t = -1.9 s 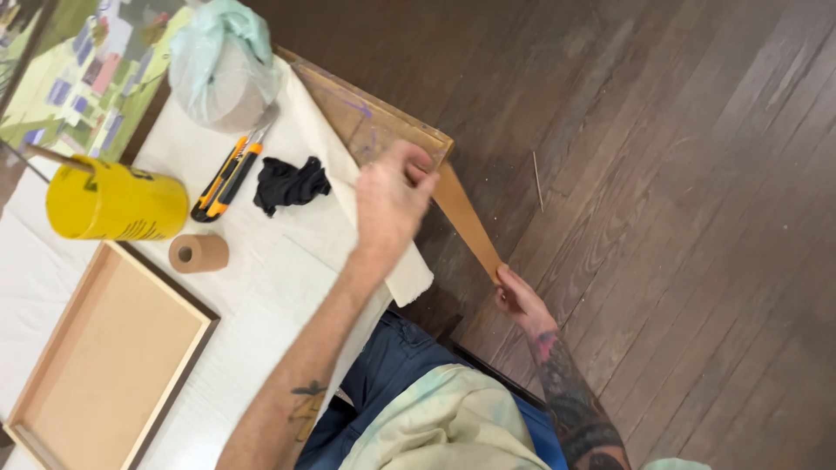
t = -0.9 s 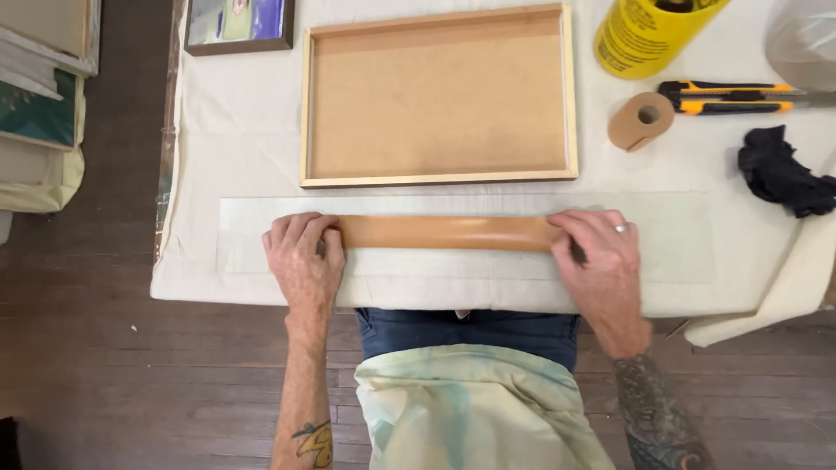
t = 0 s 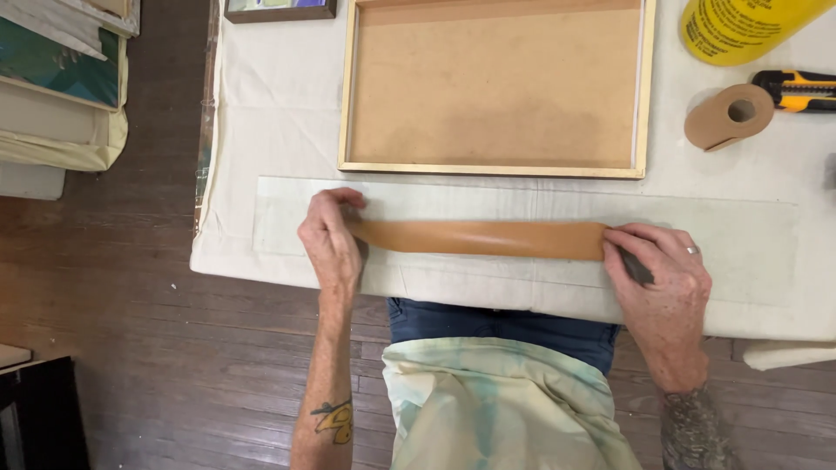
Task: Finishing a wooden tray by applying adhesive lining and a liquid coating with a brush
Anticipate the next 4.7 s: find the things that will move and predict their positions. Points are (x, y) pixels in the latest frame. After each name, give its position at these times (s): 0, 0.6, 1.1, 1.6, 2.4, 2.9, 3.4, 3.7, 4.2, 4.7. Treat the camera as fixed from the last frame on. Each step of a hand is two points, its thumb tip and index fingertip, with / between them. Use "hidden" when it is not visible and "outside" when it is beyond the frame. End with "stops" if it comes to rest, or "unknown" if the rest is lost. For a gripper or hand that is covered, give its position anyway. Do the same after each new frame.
brown adhesive tape strip: (478, 239) (493, 230) (493, 230) (493, 230) (493, 230) (493, 230) (493, 230) (493, 230) (454, 213) (525, 215)
black foam brush with wooden handle: outside outside outside outside outside outside outside outside (536, 198) (409, 204)
yellow plastic container: (745, 26) (745, 26) (745, 26) (745, 26) outside (810, 2) outside outside (675, 33) (675, 33)
left hand: (324, 201)/(359, 199) (615, 430)/(680, 326) outside outside (798, 40)/outside (741, 64)/outside (762, 58)/outside (789, 39)/outside (367, 198)/(371, 188) (369, 216)/(374, 209)
right hand: (609, 240)/(605, 232) outside/(774, 195) unknown

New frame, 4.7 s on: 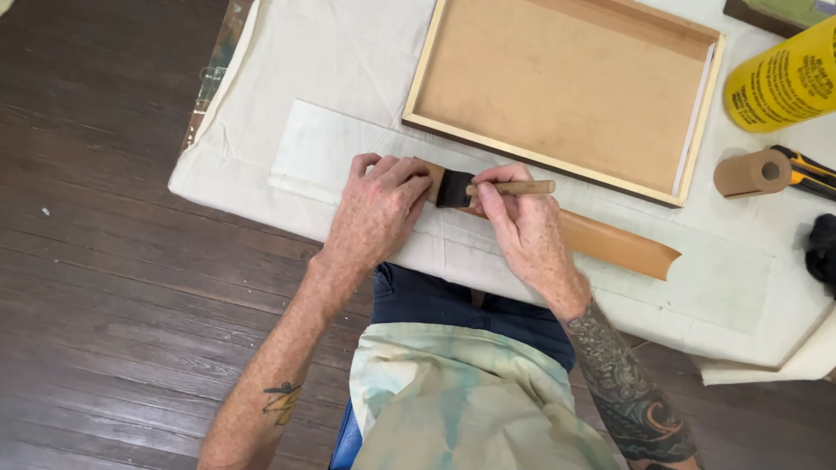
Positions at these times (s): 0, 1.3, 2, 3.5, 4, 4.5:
brown adhesive tape strip: (559, 227) (514, 222) (514, 224) (508, 215) (539, 226) (548, 224)
black foam brush with wooden handle: (494, 189) (832, 310) (723, 272) (511, 207) (393, 163) (468, 177)
left hand: (423, 191)/(430, 184) (424, 195)/(432, 182) (419, 195)/(434, 183) (627, 299)/(595, 268) (621, 300)/(590, 267) (617, 299)/(586, 237)
right hand: (481, 186)/(473, 182) (812, 290)/(798, 291) (703, 267)/(693, 262) (503, 219)/(527, 204) (386, 176)/(426, 165) (458, 192)/(493, 183)

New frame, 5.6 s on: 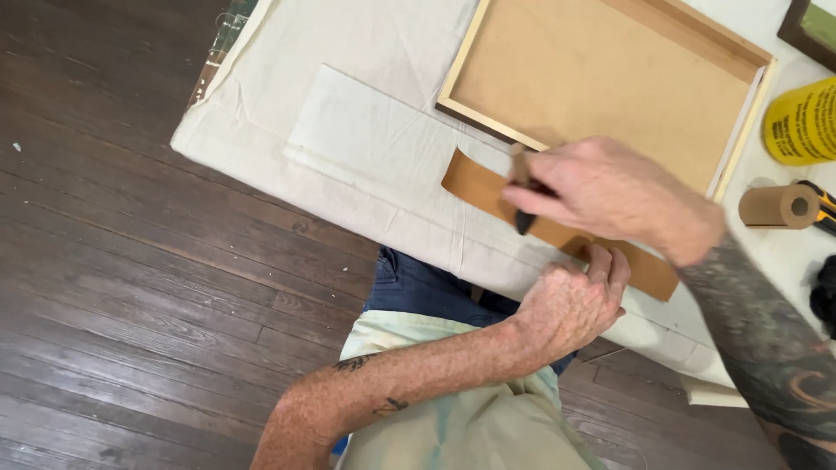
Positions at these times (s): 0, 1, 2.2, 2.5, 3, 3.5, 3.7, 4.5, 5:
brown adhesive tape strip: (556, 230) (567, 234) (656, 189) (614, 139) (680, 145) (585, 157) stops
black foam brush with wooden handle: (521, 187) outside outside outside hidden hidden hidden hidden hidden
left hand: (620, 308)/(609, 247) (598, 264)/(643, 248) (600, 208)/(560, 94) (499, 214)/(438, 123) (444, 151)/(437, 73) (468, 105)/(481, 42) (469, 108)/(485, 46) (473, 113)/(490, 56) (475, 114)/(490, 58)
right hand: (511, 196)/(529, 197) outside (817, 239)/outside outside outside (701, 219)/(715, 225) (697, 220)/(712, 230) (690, 222)/(711, 234) (688, 224)/(708, 235)

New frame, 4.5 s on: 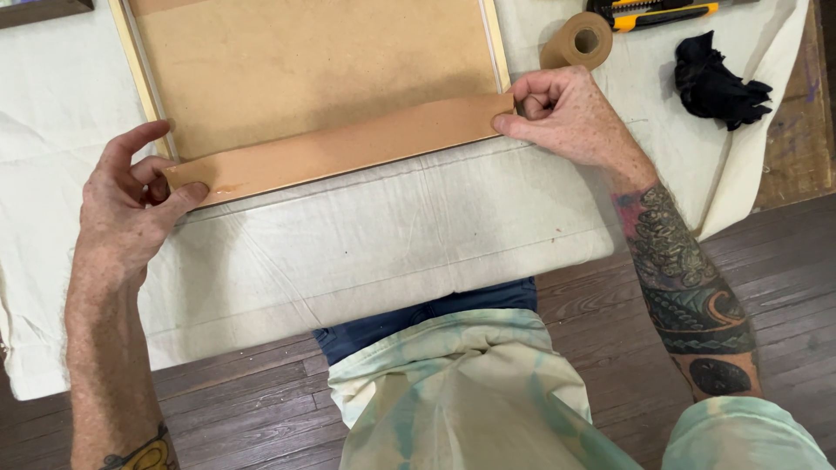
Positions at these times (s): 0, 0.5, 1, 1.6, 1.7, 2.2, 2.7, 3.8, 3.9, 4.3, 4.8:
right hand: (494, 122)/(517, 122) (494, 124)/(517, 123) (506, 135)/(523, 95) (511, 132)/(518, 133) (512, 131)/(517, 135) (514, 128)/(516, 137) (522, 133)/(526, 133) (523, 140)/(532, 148) (520, 137)/(528, 144) (512, 132)/(512, 134) (517, 132)/(516, 136)

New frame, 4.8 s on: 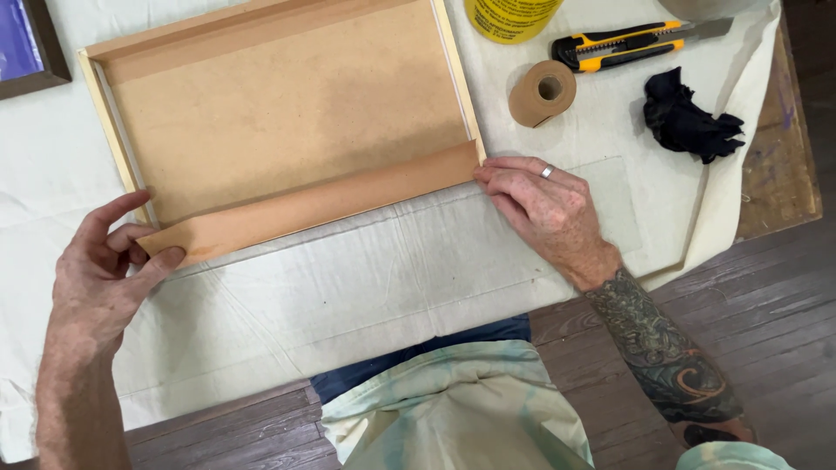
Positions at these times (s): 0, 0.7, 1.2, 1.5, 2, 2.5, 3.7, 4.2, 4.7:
brown adhesive tape strip: (313, 206) (333, 203) (305, 214) (338, 191) (337, 199) (331, 204) (304, 211) (302, 210) (296, 214)
left hand: (178, 254)/(149, 197) (176, 257)/(153, 197) (190, 245)/(165, 181) (180, 248)/(161, 186) (179, 254)/(159, 195) (174, 258)/(154, 193) (247, 247)/(256, 242) (245, 249)/(252, 260) (239, 250)/(245, 266)

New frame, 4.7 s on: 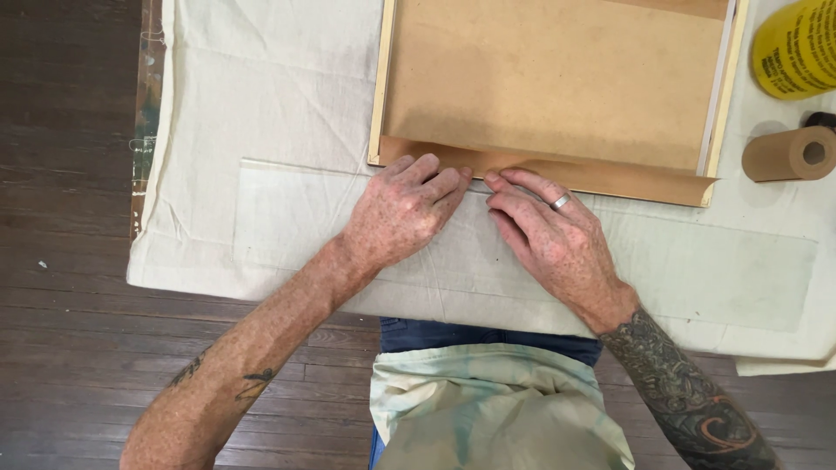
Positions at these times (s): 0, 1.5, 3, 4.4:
left hand: (462, 179)/(449, 197) (444, 171)/(430, 191) (531, 184)/(519, 194) (658, 233)/(674, 190)
right hand: (492, 204)/(486, 198) (473, 180)/(472, 194) (572, 191)/(564, 199) (689, 241)/(691, 208)

